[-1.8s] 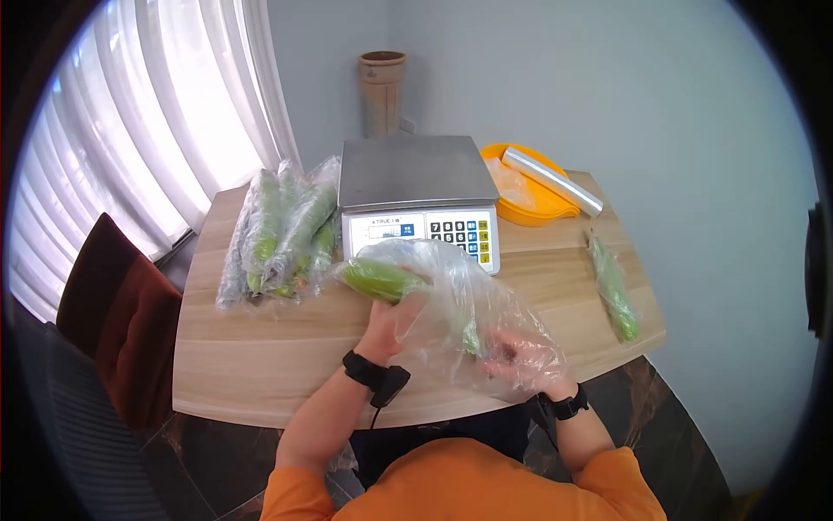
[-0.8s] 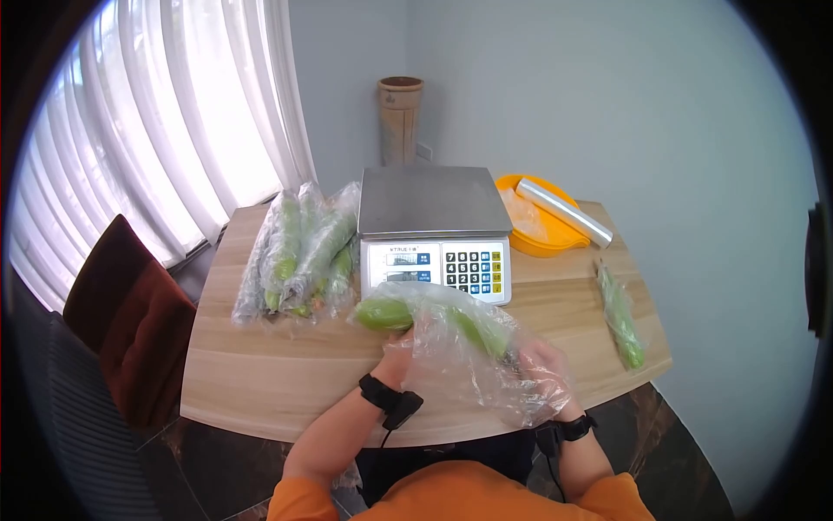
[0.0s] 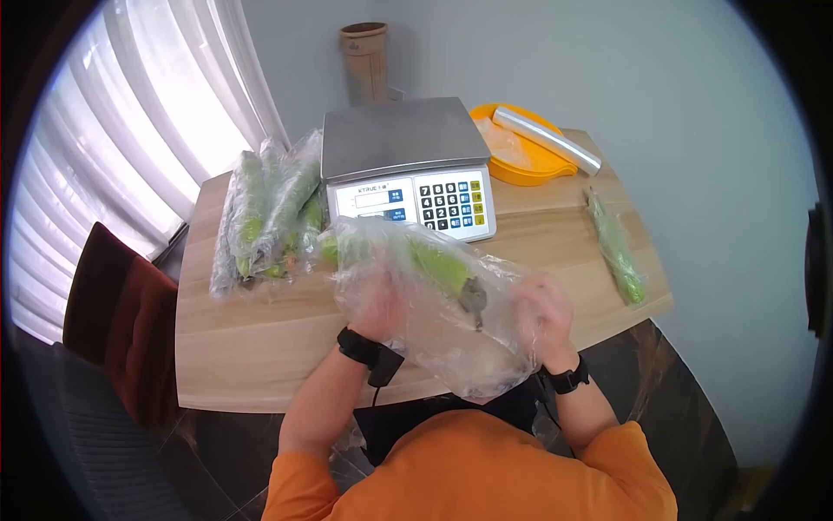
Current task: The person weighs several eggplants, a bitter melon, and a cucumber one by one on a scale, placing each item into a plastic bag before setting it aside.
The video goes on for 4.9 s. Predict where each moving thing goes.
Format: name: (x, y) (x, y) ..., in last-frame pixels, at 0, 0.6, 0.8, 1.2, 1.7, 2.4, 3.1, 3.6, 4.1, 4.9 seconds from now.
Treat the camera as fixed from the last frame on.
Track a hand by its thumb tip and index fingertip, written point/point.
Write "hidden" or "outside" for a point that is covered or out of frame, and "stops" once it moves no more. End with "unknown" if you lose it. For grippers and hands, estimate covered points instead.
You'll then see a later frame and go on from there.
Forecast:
curved green eggplant: (406, 253) (401, 254) (415, 263) (450, 281) (575, 287) (497, 133) (397, 116) (403, 119) stops
clear plastic bag: (440, 306) (430, 295) (440, 295) (463, 310) (479, 312) (488, 303) (481, 309) (475, 310) (464, 315) (467, 312)
left hand: (397, 273)/(397, 253) (387, 251)/(406, 244) (414, 272)/(413, 254) (410, 257)/(419, 250) (343, 236)/(356, 231) (441, 301)/(447, 297) (441, 303)/(448, 301) (439, 298)/(444, 298) (437, 287)/(442, 287) (435, 288)/(434, 289)
right hand: (520, 299)/(519, 293) (498, 328)/(487, 316) (489, 309)/(486, 285) (495, 317)/(488, 283) (614, 316)/(603, 287) (538, 161)/(527, 155) (433, 128)/(435, 112) (496, 182)/(493, 177) (479, 255)/(471, 254) (496, 238)/(482, 234)

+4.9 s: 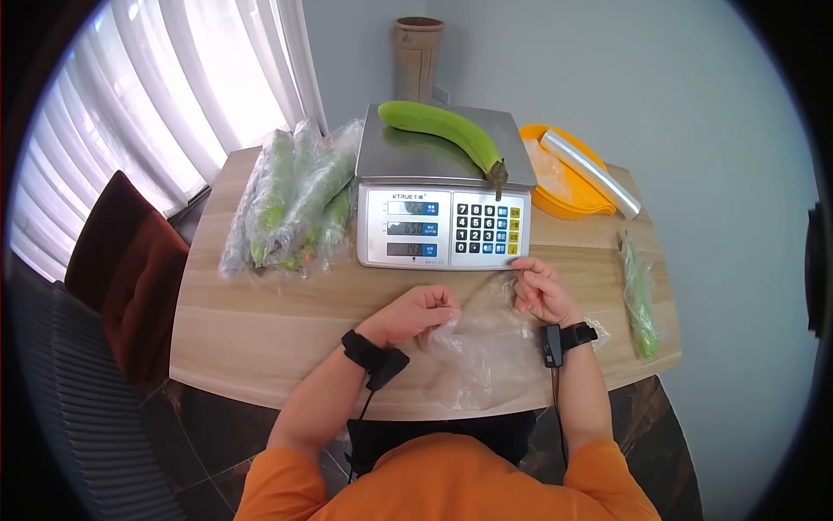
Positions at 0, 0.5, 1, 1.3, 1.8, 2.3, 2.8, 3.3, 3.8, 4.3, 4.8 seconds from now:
curved green eggplant: (452, 126) (452, 126) (452, 126) (452, 126) (452, 126) (452, 126) (452, 126) (452, 126) (452, 126) (446, 124) (486, 168)
clear plastic bag: (484, 345) (485, 347) (487, 346) (486, 346) (487, 347) (489, 346) (491, 348) (492, 346) (497, 347) stops
right hand: (528, 273)/(514, 266) (527, 275)/(515, 266) (528, 275)/(514, 267) (527, 276)/(514, 268) (528, 275)/(514, 268) (527, 276)/(513, 268) (527, 276)/(513, 268) (529, 275)/(516, 269) (546, 161)/(540, 158) (475, 154)/(485, 131) (526, 193)/(516, 180)

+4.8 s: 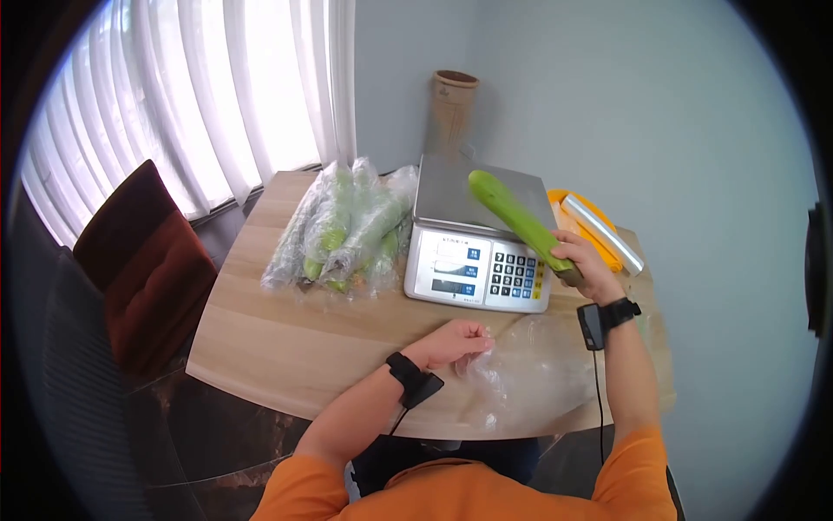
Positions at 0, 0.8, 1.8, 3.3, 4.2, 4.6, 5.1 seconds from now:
curved green eggplant: (523, 224) (617, 367) (594, 377) (585, 349) (590, 341) (578, 336) (570, 341)
clear plastic bag: (527, 371) (465, 363) (475, 372) (571, 403) (584, 380) (566, 379) (553, 377)
left hand: (490, 342)/(486, 348) (367, 274)/(365, 267) (524, 377)/(515, 378) (567, 451)/(554, 447) (500, 372)/(507, 364) (522, 401)/(529, 364) (511, 401)/(525, 389)
right hand: (557, 247)/(547, 236) (618, 401)/(620, 381) (606, 408)/(606, 386) (577, 375)/(565, 362) (568, 370)/(561, 358) (553, 390)/(561, 364) (544, 351)/(522, 358)

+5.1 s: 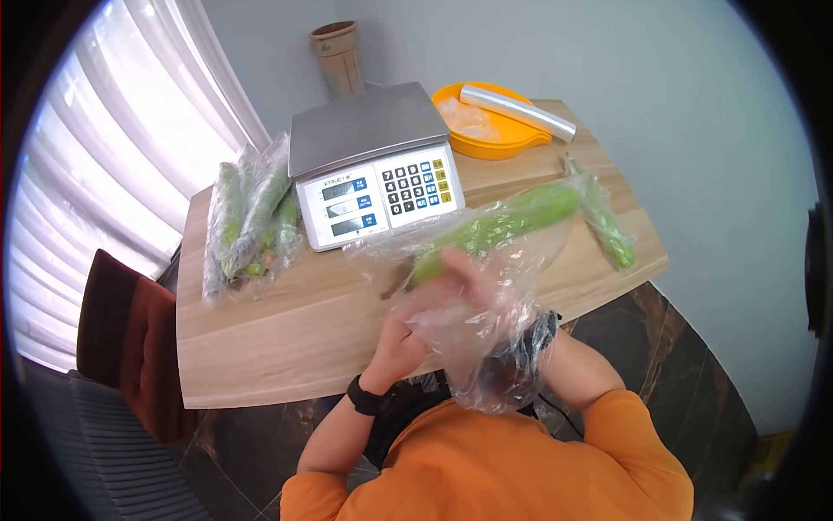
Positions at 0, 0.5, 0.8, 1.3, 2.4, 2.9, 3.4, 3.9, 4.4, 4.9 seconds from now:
curved green eggplant: (484, 232) (485, 236) (484, 239) (470, 231) (341, 283) (354, 289) (356, 271) (402, 275) (436, 259) (413, 290)
clear plastic bag: (475, 280) (474, 285) (474, 289) (498, 280) (371, 266) (401, 292) (479, 274) (497, 270) (459, 254) (425, 289)
left hand: (437, 321)/(448, 303) (423, 295)/(431, 303) (429, 287)/(436, 292) (383, 279)/(398, 270) (342, 303)/(358, 263) (381, 328)/(382, 279) (371, 280)/(372, 269) (389, 273)/(387, 252) (393, 277)/(399, 264) (403, 268)/(386, 237)
right hand: (445, 255)/(431, 270) (446, 254)/(435, 265) (448, 253)/(432, 263) (444, 265)/(442, 277) (482, 240)/(467, 223) (486, 247)/(475, 238) (577, 226)/(556, 212) (462, 250)/(446, 228) (455, 267)/(450, 225) (430, 308)/(421, 254)

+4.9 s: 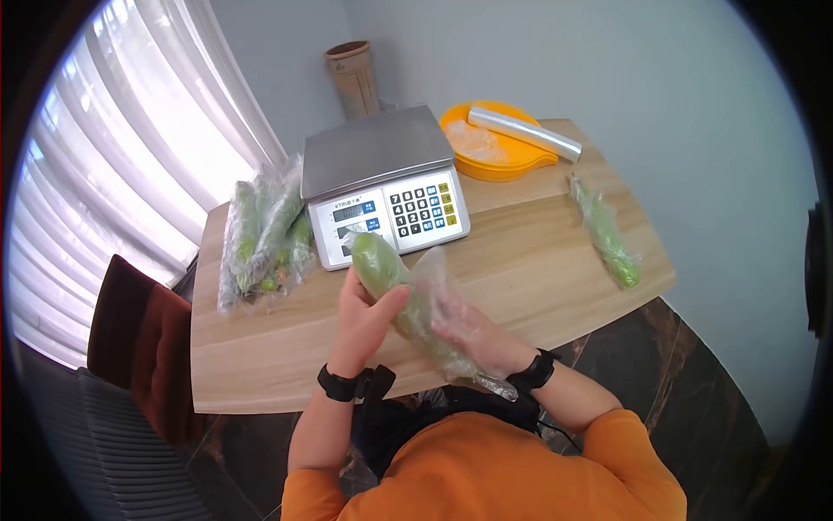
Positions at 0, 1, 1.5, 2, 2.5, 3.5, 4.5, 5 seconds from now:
curved green eggplant: (411, 310) (370, 307) (525, 245) (543, 244) (503, 229) stops
clear plastic bag: (422, 310) (370, 310) (525, 245) (543, 244) (503, 229) stops
straight green eggplant: (273, 229) (273, 229) (273, 229) (272, 218) (282, 213) (400, 289) (397, 305) (392, 303)
clear plastic bag: (276, 225) (276, 225) (276, 225) (273, 211) (283, 206) (403, 270) (456, 269) (484, 283)
left hand: (405, 289)/(391, 260) (401, 280)/(396, 274) (361, 302)/(363, 304) (277, 247)/(270, 236) (278, 240)/(270, 227) (413, 312)/(428, 287) (378, 281)/(410, 281) (369, 270)/(394, 268)
right hand: (429, 327)/(423, 276) (425, 343)/(427, 292) (560, 266)/(565, 227) (546, 258)/(546, 236) (499, 293)/(496, 287) (445, 281)/(448, 256) (561, 162)/(543, 166) (631, 211)/(609, 216)

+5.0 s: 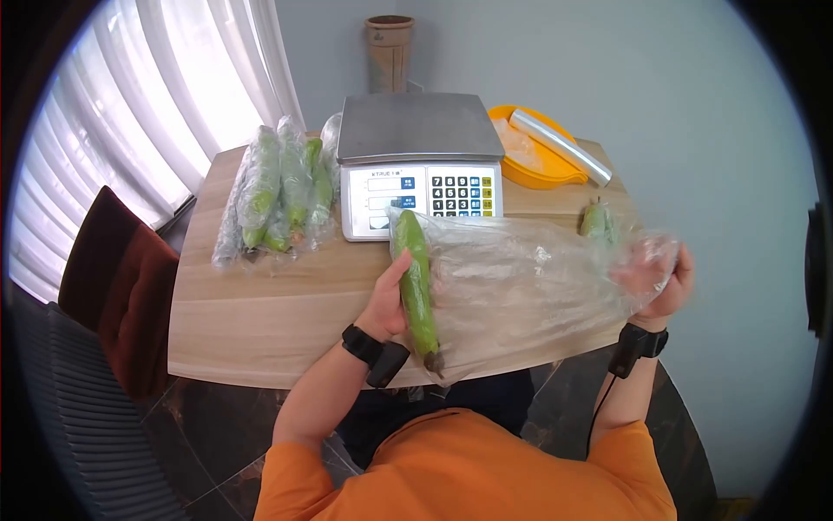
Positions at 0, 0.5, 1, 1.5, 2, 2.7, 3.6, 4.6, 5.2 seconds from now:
straight green eggplant: (416, 289) (413, 289) (415, 288) (419, 290) (421, 290) (420, 286) (440, 306) (439, 302) (436, 312)
clear plastic bag: (527, 287) (520, 286) (520, 289) (510, 293) (515, 294) (500, 286) (490, 306) (495, 296) (491, 309)
left hand: (404, 250)/(429, 253) (396, 246)/(426, 252) (403, 247)/(430, 251) (409, 251)/(435, 257) (412, 249)/(438, 260) (404, 247)/(433, 253) (429, 261)/(445, 255) (411, 249)/(427, 247) (425, 263)/(422, 261)
right hand: (677, 253)/(662, 252) (643, 273)/(636, 267) (647, 284)/(608, 245) (554, 305)/(548, 291) (549, 291)/(544, 264) (503, 322)/(480, 292) (447, 287)/(446, 256) (504, 237)/(490, 241) (460, 277)/(454, 267)

